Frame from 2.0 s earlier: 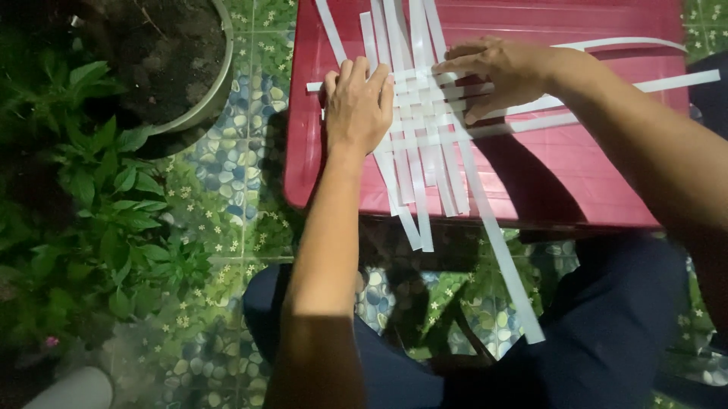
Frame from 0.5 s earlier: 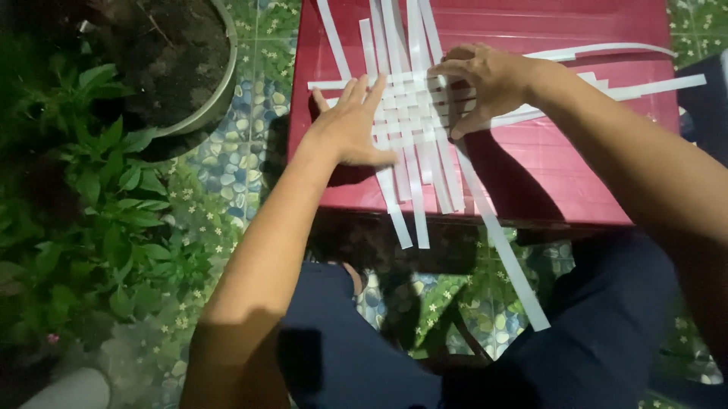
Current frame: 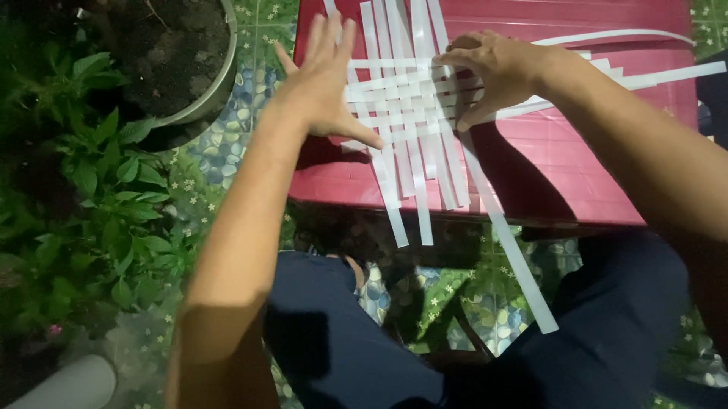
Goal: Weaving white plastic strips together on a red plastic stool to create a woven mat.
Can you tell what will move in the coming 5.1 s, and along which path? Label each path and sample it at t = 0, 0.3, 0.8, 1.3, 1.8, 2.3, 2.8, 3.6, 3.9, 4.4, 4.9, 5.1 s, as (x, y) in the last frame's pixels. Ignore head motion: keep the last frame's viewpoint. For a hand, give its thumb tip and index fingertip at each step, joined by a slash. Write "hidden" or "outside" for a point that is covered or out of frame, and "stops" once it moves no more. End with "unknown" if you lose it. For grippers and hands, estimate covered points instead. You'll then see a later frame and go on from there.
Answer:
left hand: (381, 151)/(349, 22) (340, 161)/(311, 44) (337, 74)/(339, 38) (337, 87)/(331, 53) (337, 88)/(331, 53) (337, 89)/(331, 54) (337, 90)/(331, 55) (340, 91)/(336, 54) (342, 96)/(340, 59) (353, 93)/(338, 66) (348, 97)/(347, 68) (348, 98)/(349, 67)
right hand: (461, 129)/(435, 60) (463, 129)/(434, 57) (386, 142)/(363, 69) (369, 151)/(341, 79) (375, 152)/(353, 82) (376, 153)/(366, 82) (378, 154)/(374, 88) (382, 150)/(354, 90) (378, 148)/(350, 96) (383, 153)/(355, 94) (376, 152)/(369, 62) (376, 154)/(371, 69)

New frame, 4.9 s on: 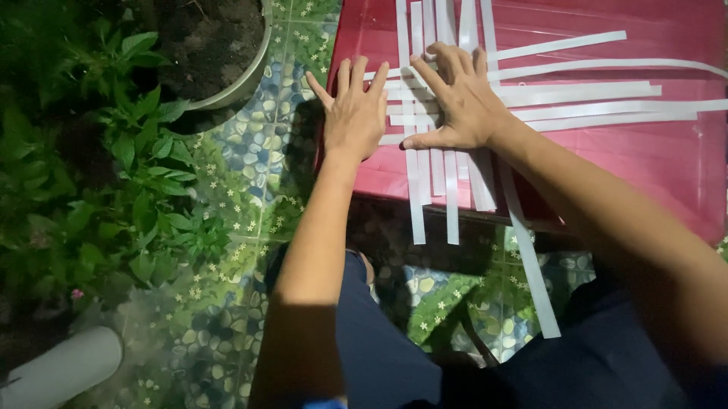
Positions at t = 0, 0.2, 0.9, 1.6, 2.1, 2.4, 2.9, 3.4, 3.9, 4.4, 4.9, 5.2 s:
left hand: (384, 93)/(385, 66) (384, 94)/(387, 65) (382, 97)/(391, 72) (393, 82)/(398, 67) (407, 88)/(397, 57) stops
right hand: (408, 148)/(410, 60) (409, 149)/(411, 67) (408, 150)/(431, 75) (410, 149)/(425, 69) (414, 150)/(425, 67) (428, 140)/(431, 66) (453, 144)/(435, 78) (445, 126)/(429, 71) (455, 149)/(420, 77) (448, 127)/(435, 76) (450, 151)/(415, 71) (449, 152)/(419, 73)

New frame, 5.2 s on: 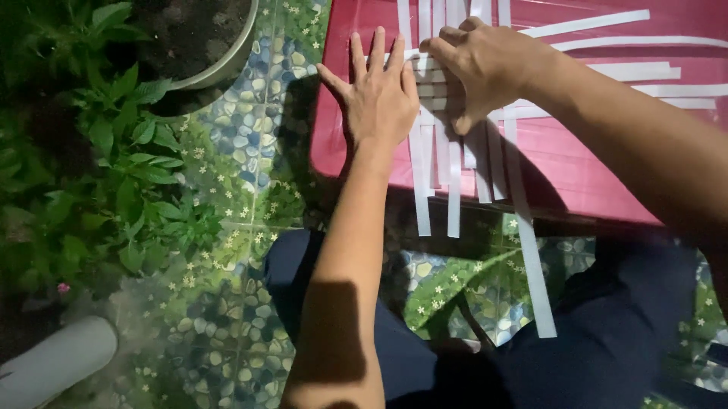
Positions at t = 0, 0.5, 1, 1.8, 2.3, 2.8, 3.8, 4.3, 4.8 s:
right hand: (455, 138)/(424, 50) (449, 98)/(432, 38) (444, 115)/(436, 59) (442, 112)/(434, 44) (442, 88)/(468, 40) (441, 84)/(470, 40) (453, 72)/(471, 41) stops

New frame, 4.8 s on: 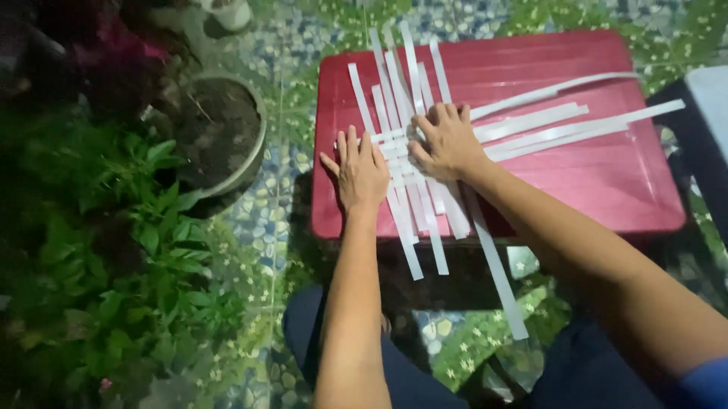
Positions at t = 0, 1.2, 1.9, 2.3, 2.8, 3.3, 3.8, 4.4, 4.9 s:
woven white plastic strips: (412, 150) (425, 196) (431, 174) (430, 150) (428, 150) (422, 149) (417, 150) stops
left hand: (375, 148)/(368, 134) (304, 350)/(271, 329) (437, 134)/(424, 104) (441, 153)/(436, 122) (446, 148)/(440, 119) (443, 146)/(440, 116) (441, 144)/(426, 117) (437, 146)/(410, 120) (435, 147)/(410, 121)
right hand: (410, 146)/(416, 125) (706, 342)/(723, 319) (500, 212)/(496, 182) (479, 202)/(470, 129) (480, 193)/(459, 114) (470, 190)/(444, 116) (463, 191)/(437, 115) (468, 182)/(432, 119) (467, 181)/(432, 116)

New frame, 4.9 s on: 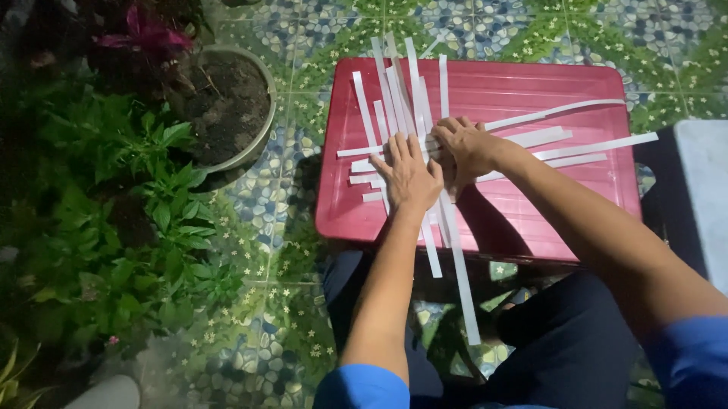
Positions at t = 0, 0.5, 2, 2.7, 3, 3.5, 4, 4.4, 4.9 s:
left hand: (432, 164)/(413, 136) (433, 165)/(411, 137) (434, 168)/(413, 142) (436, 168)/(414, 143) (437, 168)/(417, 144) (436, 166)/(427, 143) stops
right hand: (457, 197)/(433, 132) (455, 197)/(436, 139) (453, 198)/(444, 144) (445, 188)/(442, 143) (454, 205)/(453, 128) (452, 208)/(436, 135) (457, 206)/(437, 122) stops

